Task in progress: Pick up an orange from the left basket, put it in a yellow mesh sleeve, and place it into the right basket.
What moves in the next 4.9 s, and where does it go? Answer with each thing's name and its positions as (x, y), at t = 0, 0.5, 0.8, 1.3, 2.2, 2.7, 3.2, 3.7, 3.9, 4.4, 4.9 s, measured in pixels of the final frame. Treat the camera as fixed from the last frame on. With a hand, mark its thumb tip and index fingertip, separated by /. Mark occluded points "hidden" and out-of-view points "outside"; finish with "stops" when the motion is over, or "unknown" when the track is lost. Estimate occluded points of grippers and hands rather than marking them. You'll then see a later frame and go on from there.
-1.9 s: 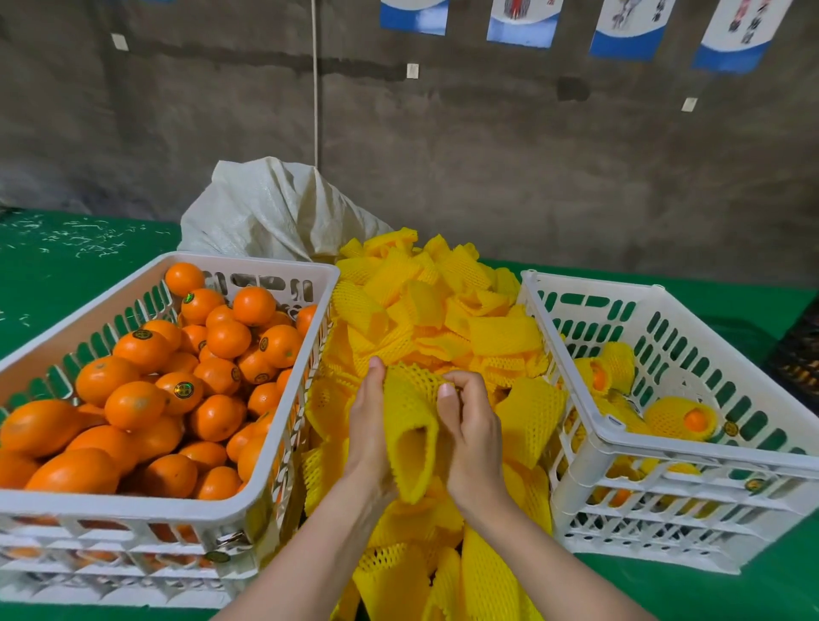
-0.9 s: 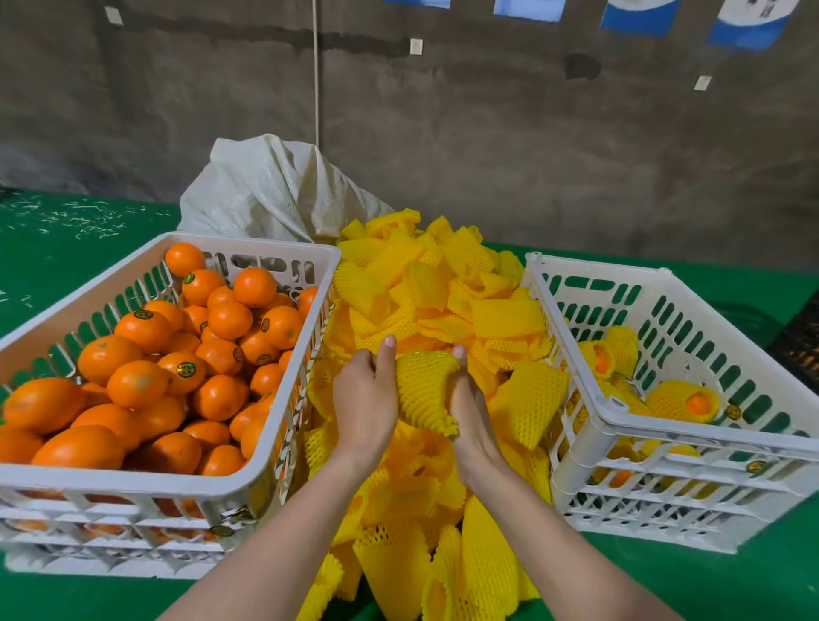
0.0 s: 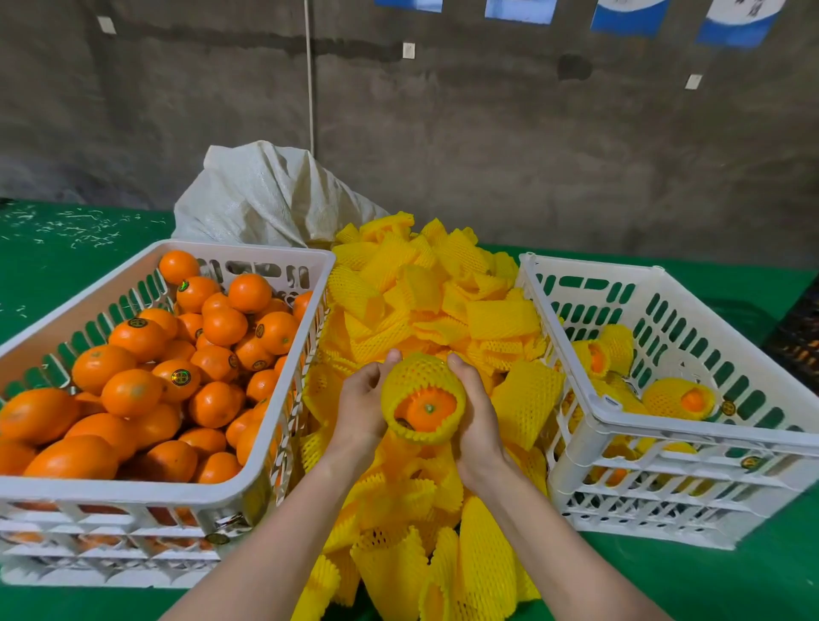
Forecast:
orange: (424, 401) (430, 411) (426, 387) (593, 357) (624, 369) (634, 373) stops
yellow mesh sleeve: (424, 397) (430, 408) (427, 383) (589, 350) (623, 367) (634, 373) stops
yellow mesh sleeve: (502, 319) (502, 319) (502, 319) (502, 319) (502, 319) (499, 321) (469, 320) (377, 379) (355, 389) (312, 356) (347, 347)
left hand: (395, 350)/(410, 380) (443, 364)/(459, 372) (444, 340)/(459, 349) (532, 328)/(563, 349) (590, 370)/(591, 365) (461, 361)/(463, 351) (371, 356)/(374, 347) (357, 367)/(355, 375) (348, 371)/(319, 373) (261, 297)/(269, 297) (273, 353)/(283, 303)
right hand: (437, 361)/(410, 374) (451, 353)/(461, 378) (438, 358)/(454, 323) (567, 366)/(601, 321) (597, 311)/(603, 287) (511, 348)/(504, 337) (472, 319)/(477, 287) (377, 384)/(388, 330) (353, 370)/(358, 311) (326, 330)/(321, 313) (354, 308)/(349, 305)

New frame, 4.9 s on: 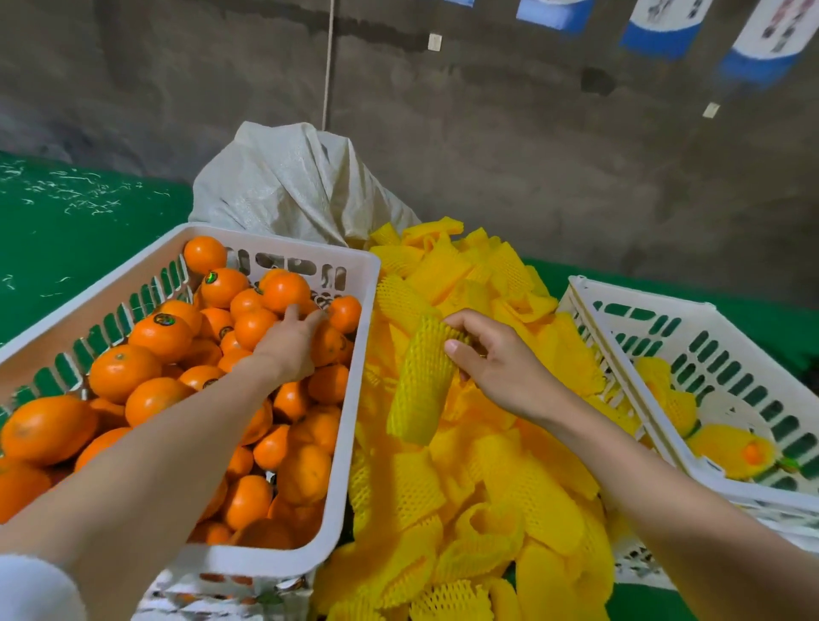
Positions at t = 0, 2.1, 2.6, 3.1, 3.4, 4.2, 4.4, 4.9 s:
orange: (325, 343) (496, 426) (499, 443) (526, 440) (512, 436) (524, 443) (520, 453) (535, 459)
yellow mesh sleeve: (425, 379) (494, 466) (519, 447) (532, 443) (515, 438) (521, 438) (520, 445) (536, 452)
left hand: (310, 364)/(324, 309) (459, 381)/(456, 398) unknown
right hand: (442, 338)/(432, 331) (552, 414)/(544, 422) (539, 400)/(540, 410) (559, 388)/(500, 398) (538, 383)/(508, 399) (548, 397)/(518, 402) (548, 401)/(540, 414) (583, 397)/(594, 434)

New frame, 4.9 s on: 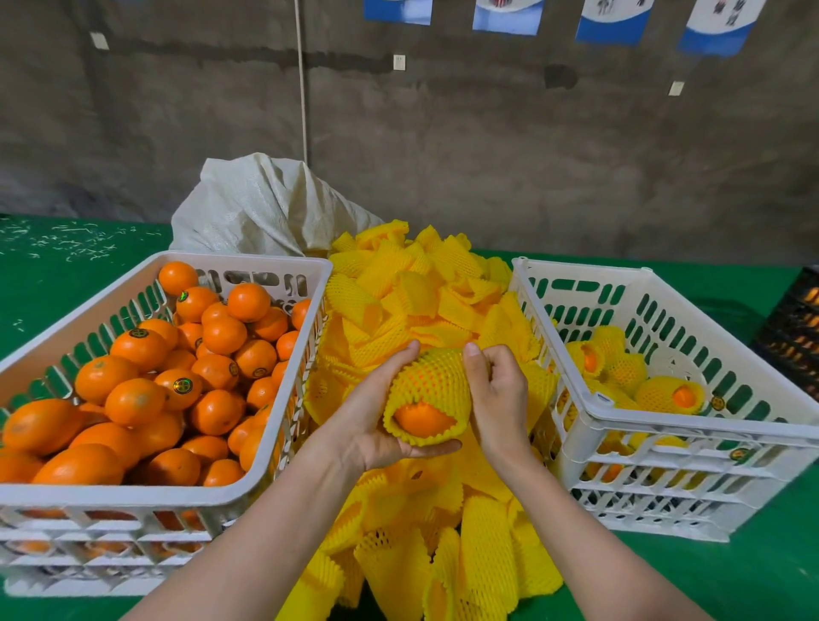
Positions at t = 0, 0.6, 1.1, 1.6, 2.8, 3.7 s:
orange: (427, 401) (458, 363) (634, 307) hidden hidden hidden
yellow mesh sleeve: (429, 396) (458, 363) (634, 305) hidden hidden hidden
orange: (106, 380) (106, 380) (106, 380) (106, 380) (106, 380) (167, 368)
yellow mesh sleeve: hidden hidden hidden hidden (342, 425) (300, 380)
left hand: (430, 350)/(452, 375) (439, 308)/(458, 327) (589, 353)/(589, 354) (582, 354)/(584, 359) (225, 328)/(236, 323) (194, 371)/(198, 331)
right hand: (467, 347)/(476, 375) (447, 369)/(471, 310) (610, 290)/(634, 271) (579, 334)/(593, 292) (358, 407)/(375, 397) (327, 349)/(316, 346)

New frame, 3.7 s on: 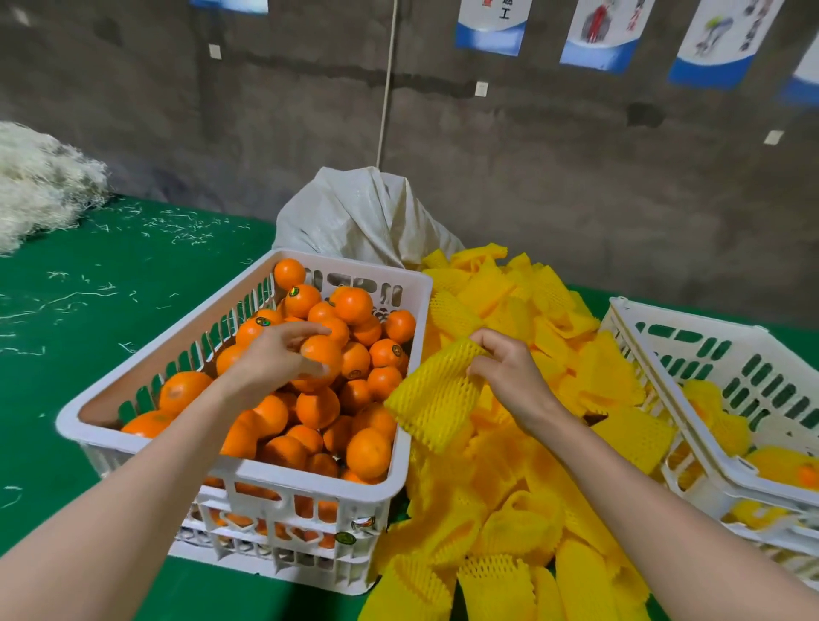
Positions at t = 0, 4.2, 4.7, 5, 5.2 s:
orange: (316, 360) (548, 401) (550, 407) (553, 398) (559, 393)
yellow mesh sleeve: (438, 392) (540, 407) (545, 409) (549, 399) (555, 392)
left hand: (326, 366)/(333, 329) (546, 357)/(556, 381) unknown
right hand: (462, 365)/(461, 361) (577, 358)/(556, 375) (571, 352)/(551, 377) (552, 372)/(545, 350) (541, 387)/(553, 350)

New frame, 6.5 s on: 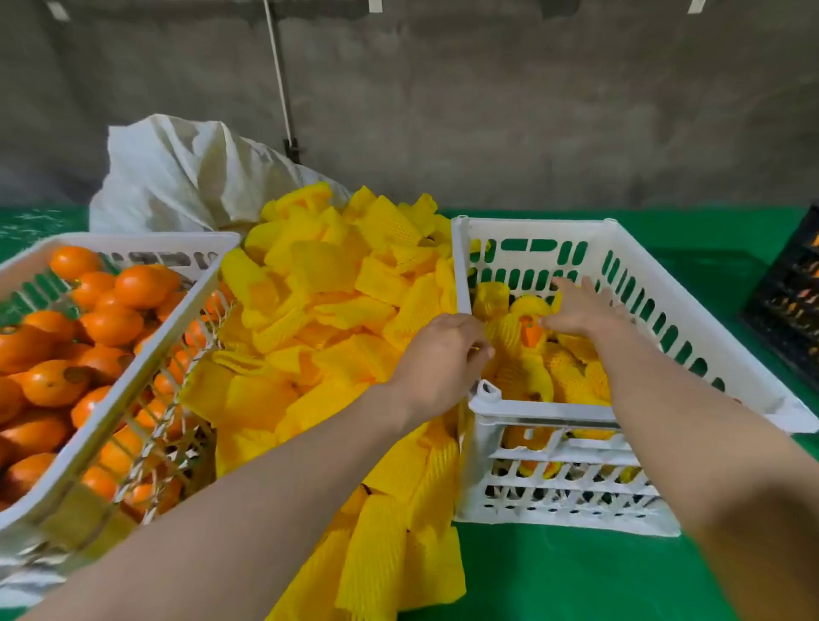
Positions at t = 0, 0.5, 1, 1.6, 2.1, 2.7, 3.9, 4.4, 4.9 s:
orange: (55, 383) (55, 383) (55, 383) (55, 383) (64, 382) (85, 318) (178, 328) (168, 330) (202, 332)
yellow mesh sleeve: hidden hidden (294, 341) (112, 368) (113, 348) (134, 371) (230, 354) (176, 354) (219, 340)
left hand: (484, 341)/(481, 342) (244, 309)/(256, 304) (138, 362)/(150, 342) (111, 327)/(95, 358) (66, 376)/(81, 352) (58, 277)/(94, 273) (178, 311)/(206, 276) unknown
right hand: (540, 320)/(556, 275) (318, 342)/(310, 322) (293, 320)/(293, 295) (115, 323)/(131, 314) (134, 294)/(95, 295) (150, 313)/(104, 308) (222, 291)/(213, 294) (214, 280)/(217, 315) (233, 267)/(226, 324)

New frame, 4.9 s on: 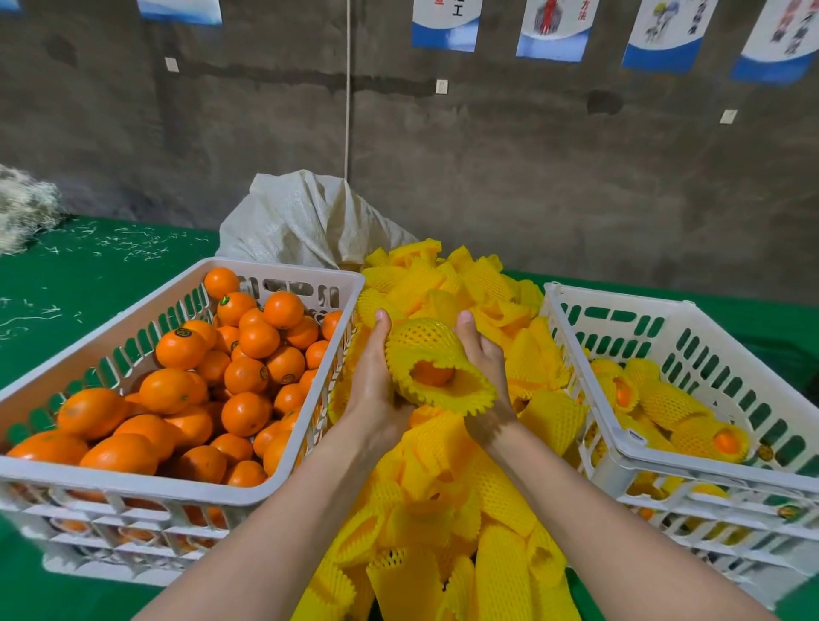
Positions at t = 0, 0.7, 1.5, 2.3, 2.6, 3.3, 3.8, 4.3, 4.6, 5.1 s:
orange: (425, 359) (421, 378) (431, 384) (426, 378) (447, 373) (592, 345) (688, 412) (671, 419) (661, 423) (661, 423)
yellow mesh sleeve: (435, 366) (429, 386) (434, 381) (426, 381) (447, 374) (590, 344) (687, 409) (671, 418) (661, 423) (661, 423)
yellow mesh sleeve: hidden hidden hidden hidden hidden hidden hidden hidden (491, 408) (480, 382)
left hand: (388, 309)/(413, 322) (398, 320)/(383, 369) (404, 326)/(421, 368) (415, 335)/(440, 361) (417, 337)/(455, 368) (511, 366)/(532, 371) (619, 401)/(613, 410) (612, 409)/(607, 402) (446, 357)/(451, 353) (430, 404)/(419, 355)
right hand: (458, 311)/(455, 355) (437, 333)/(415, 356) (442, 347)/(428, 357) (458, 334)/(450, 329) (416, 404)/(440, 340) (564, 315)/(581, 316) (646, 400)/(675, 367) (606, 330)/(607, 319) (497, 436)/(498, 384) (478, 353)/(472, 347)

